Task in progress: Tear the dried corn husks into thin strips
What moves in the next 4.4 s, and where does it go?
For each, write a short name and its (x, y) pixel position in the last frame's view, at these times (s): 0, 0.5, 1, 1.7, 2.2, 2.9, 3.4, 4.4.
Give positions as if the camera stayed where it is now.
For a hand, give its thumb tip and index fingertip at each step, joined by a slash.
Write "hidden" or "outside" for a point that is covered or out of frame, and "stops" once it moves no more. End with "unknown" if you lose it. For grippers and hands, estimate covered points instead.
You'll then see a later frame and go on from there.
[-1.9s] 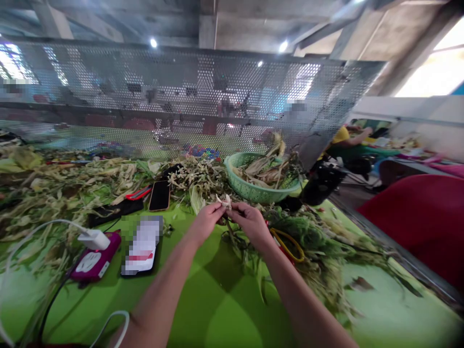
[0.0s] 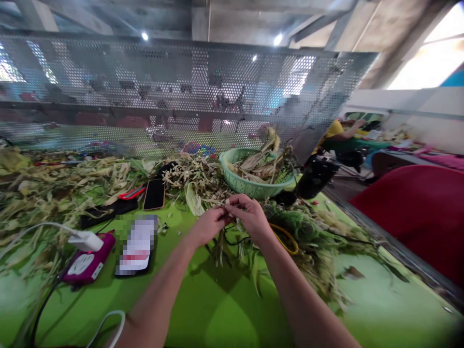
pale dried corn husk strips: (227, 210) (220, 202) (208, 201) (213, 199) (211, 200) (214, 201) (220, 203) (224, 209)
left hand: (235, 218)/(237, 220) (227, 205)/(227, 211) (212, 197)/(209, 198) (216, 201)/(218, 200) (215, 201)/(217, 203) (215, 200)/(218, 201) (225, 206)/(227, 205) (227, 216)/(229, 220)
right hand: (227, 206)/(227, 206) (236, 196)/(234, 192) (221, 210)/(217, 206) (219, 210)/(219, 211) (218, 209)/(218, 214) (225, 203)/(225, 195) (230, 200)/(230, 207) (229, 202)/(232, 194)

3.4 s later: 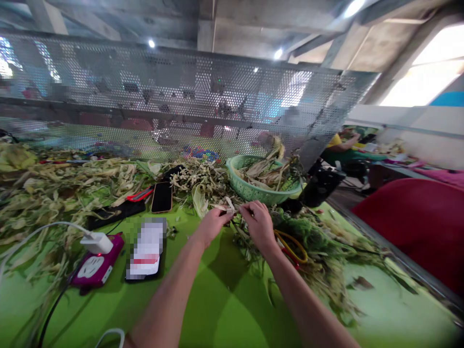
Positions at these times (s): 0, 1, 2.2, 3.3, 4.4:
pale dried corn husk strips: (231, 209) (235, 215) (225, 207) (221, 204) (232, 209)
left hand: (237, 212)/(238, 211) (238, 222)/(239, 226) (230, 207)/(229, 210) (226, 203)/(227, 204) (237, 212)/(241, 212)
right hand: (241, 206)/(241, 213) (241, 208)/(243, 200) (233, 214)/(232, 214) (226, 219)/(224, 225) (240, 207)/(238, 214)

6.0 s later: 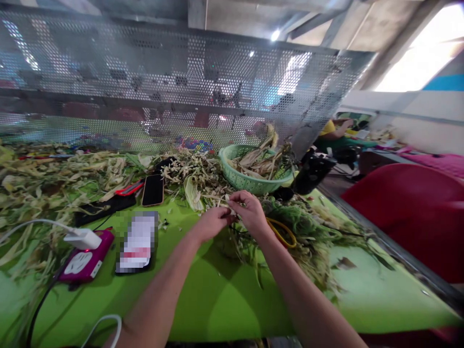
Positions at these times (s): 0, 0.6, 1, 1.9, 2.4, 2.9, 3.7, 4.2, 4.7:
pale dried corn husk strips: (229, 206) (215, 198) (214, 198) (216, 199) (217, 199) (216, 198) (228, 202) (228, 201) (224, 198)
left hand: (236, 219)/(231, 223) (216, 194)/(217, 197) (218, 193)/(218, 196) (221, 194)/(223, 201) (219, 194)/(222, 201) (217, 194)/(222, 199) (229, 201)/(228, 202) (229, 199)/(230, 202) (225, 198)/(225, 201)
right hand: (230, 201)/(230, 203) (222, 205)/(218, 205) (225, 204)/(223, 203) (222, 204)/(225, 210) (221, 206)/(225, 212) (219, 207)/(222, 213) (233, 195)/(236, 202) (231, 197)/(236, 204) (227, 199)/(231, 207)

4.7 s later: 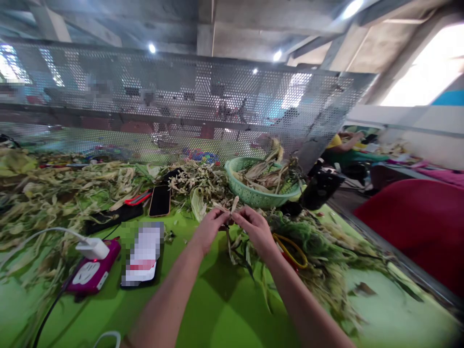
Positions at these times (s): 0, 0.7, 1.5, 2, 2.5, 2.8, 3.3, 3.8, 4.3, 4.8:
pale dried corn husk strips: (231, 212) (229, 215) (230, 217) (232, 215) (228, 215) (230, 215) (233, 214) (220, 206) (216, 203) (219, 207)
left hand: (232, 212)/(231, 215) (230, 212)/(230, 216) (240, 225)/(239, 223) (236, 221)/(229, 217) (233, 216)/(228, 213) (236, 219)/(232, 217) (236, 217)/(233, 214) (223, 208)/(221, 206) (220, 204)/(217, 205) (222, 215)/(221, 213)
right hand: (234, 213)/(238, 222) (233, 214)/(234, 221) (235, 212)/(239, 216) (231, 212)/(237, 213) (231, 213)/(232, 216) (233, 212)/(235, 219) (239, 210)/(238, 214) (221, 204)/(224, 203) (219, 201)/(218, 201) (221, 205)/(222, 208)

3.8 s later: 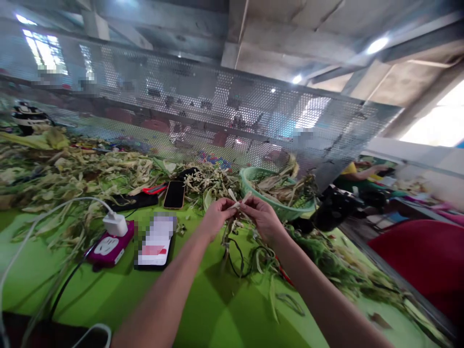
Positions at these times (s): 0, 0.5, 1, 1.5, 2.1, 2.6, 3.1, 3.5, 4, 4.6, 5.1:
left hand: (242, 208)/(238, 206) (237, 204)/(233, 205) (238, 215)/(237, 213) (237, 211)/(233, 206) (237, 209)/(235, 211) (238, 210)/(232, 213) (235, 207)/(234, 211) (237, 208)/(240, 212) (239, 210)/(240, 216) (239, 211)/(241, 217) (240, 209)/(237, 213)
right hand: (240, 204)/(242, 204) (238, 201)/(235, 202) (239, 205)/(238, 209) (237, 207)/(236, 207) (234, 210)/(234, 207) (235, 209)/(232, 207) (239, 204)/(239, 207) (242, 205)/(241, 206) (238, 208)/(239, 210) stops

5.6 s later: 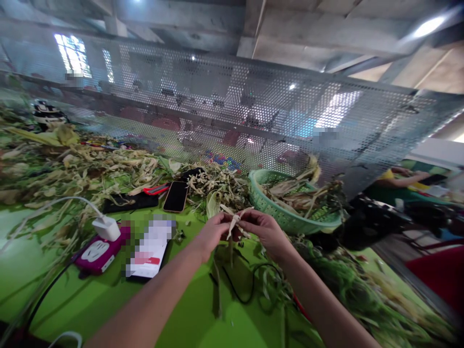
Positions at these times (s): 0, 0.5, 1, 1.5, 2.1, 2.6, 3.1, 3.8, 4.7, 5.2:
left hand: (241, 221)/(239, 222) (239, 218)/(234, 228) (242, 223)/(238, 227) (247, 229)/(247, 230) (244, 226)/(243, 228) (235, 218)/(233, 220) (233, 216)/(231, 215) (231, 215)/(228, 215) (231, 214)/(228, 218) (234, 217)/(227, 222)
right hand: (239, 222)/(237, 218) (236, 223)/(233, 213) (241, 217)/(241, 219) (237, 221)/(236, 217) (247, 210)/(245, 207) (235, 223)/(239, 223) (232, 226)/(233, 222) (232, 226)/(232, 219) (231, 226)/(227, 224) (229, 232)/(231, 240)

